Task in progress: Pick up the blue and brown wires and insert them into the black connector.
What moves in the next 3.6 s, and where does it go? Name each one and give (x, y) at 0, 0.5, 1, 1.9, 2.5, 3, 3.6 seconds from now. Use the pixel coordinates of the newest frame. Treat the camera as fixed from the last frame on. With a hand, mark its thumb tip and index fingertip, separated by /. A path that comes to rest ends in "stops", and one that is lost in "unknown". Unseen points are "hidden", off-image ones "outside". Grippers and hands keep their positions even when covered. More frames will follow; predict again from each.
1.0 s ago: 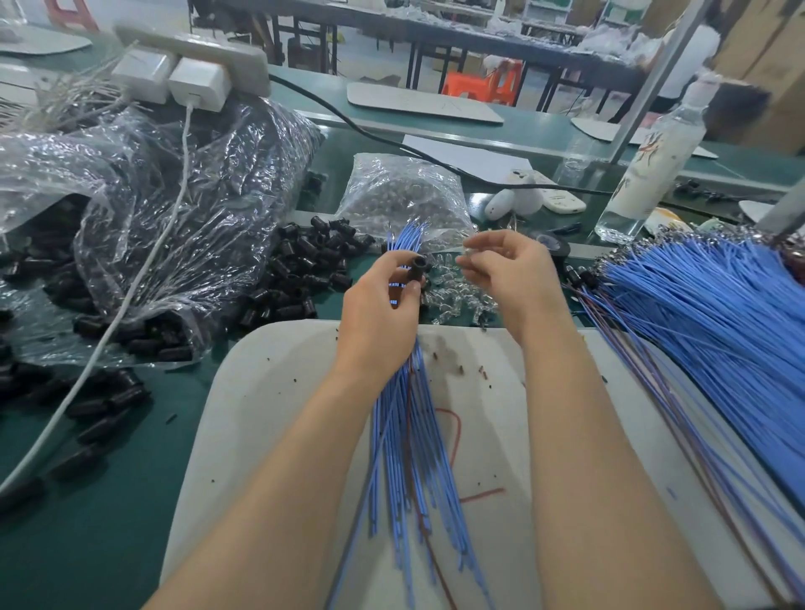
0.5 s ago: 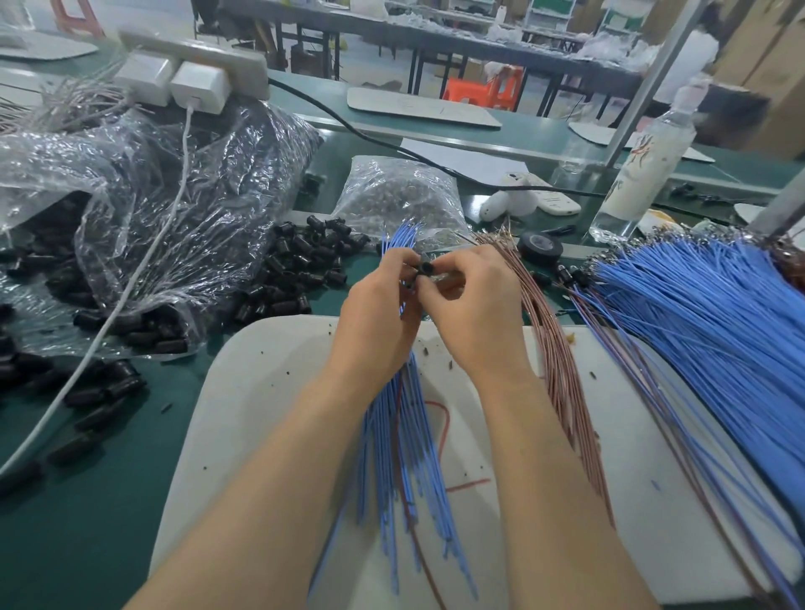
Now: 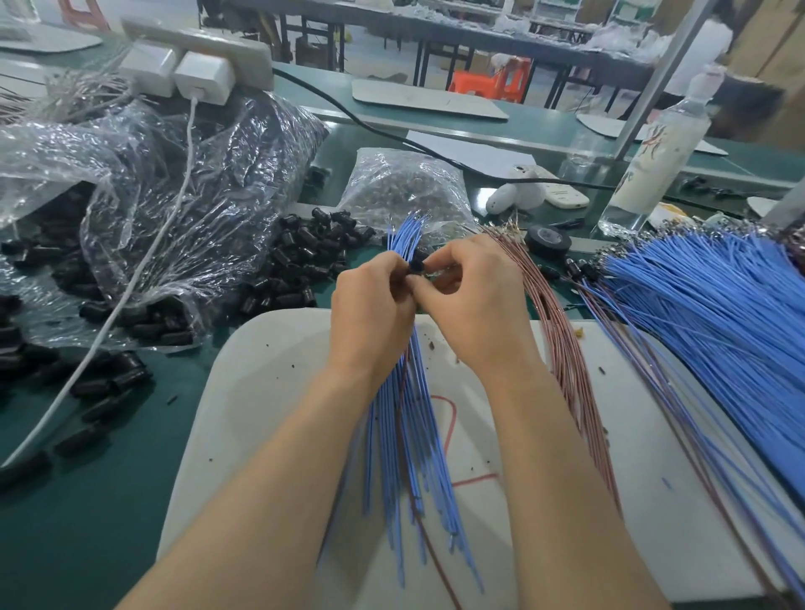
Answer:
black connector with blue and brown wires: (416, 265) (418, 275) (414, 273) (433, 284) (436, 280) (480, 26) (624, 328)
small clear bulb with metal leads: (439, 274) (435, 278) (426, 270) (446, 278) (457, 166) (472, 9) hidden
left hand: (405, 281)/(409, 291) (399, 289)/(410, 285) (405, 280)/(409, 282) (432, 292)/(435, 285) (430, 289)/(432, 282) (484, 51)/(483, 56) (623, 298)/(620, 295)
right hand: (408, 274)/(421, 266) (409, 281)/(419, 272) (436, 266)/(426, 261) (454, 281)/(448, 276) (446, 273)/(443, 272) (501, 236)/(453, 249) (678, 386)/(682, 376)

